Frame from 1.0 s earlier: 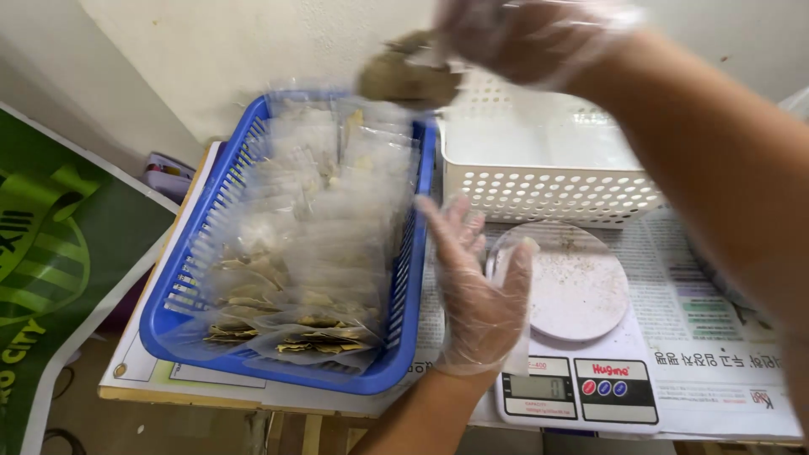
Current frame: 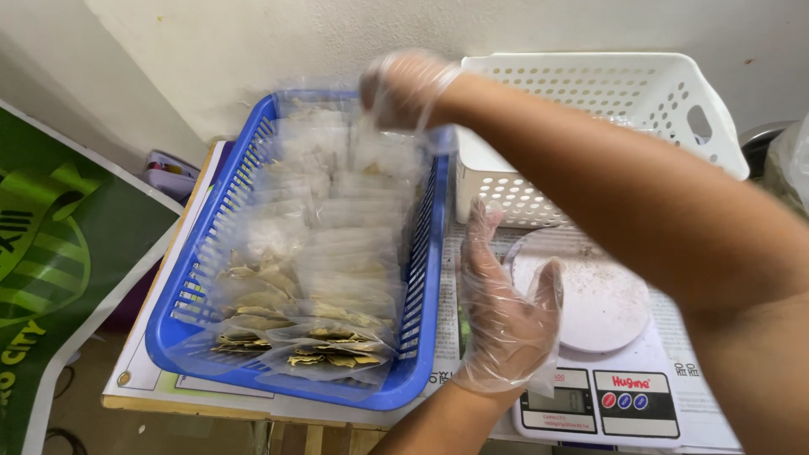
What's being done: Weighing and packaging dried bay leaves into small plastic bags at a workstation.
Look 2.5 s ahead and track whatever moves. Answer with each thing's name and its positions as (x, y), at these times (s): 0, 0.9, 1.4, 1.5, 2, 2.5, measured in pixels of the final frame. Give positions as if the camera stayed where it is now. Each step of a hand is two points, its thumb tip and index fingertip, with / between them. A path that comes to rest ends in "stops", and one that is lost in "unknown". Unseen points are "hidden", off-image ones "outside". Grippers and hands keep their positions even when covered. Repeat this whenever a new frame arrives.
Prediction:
small plastic bag filled with bay leaves: (383, 147) (402, 123) stops
empty small clear plastic bag: hidden hidden (570, 155) (571, 150) (618, 132) (683, 112)
left hand: (551, 263)/(477, 208) (556, 284)/(538, 216) (552, 281)/(537, 217) (553, 281)/(539, 217) (553, 283)/(541, 221) (607, 265)/(561, 207)
right hand: (384, 115)/(369, 120) (571, 178)/(621, 184) (601, 186)/(589, 154) (580, 163)/(589, 162) (633, 155)/(619, 156) (724, 111)/(663, 94)

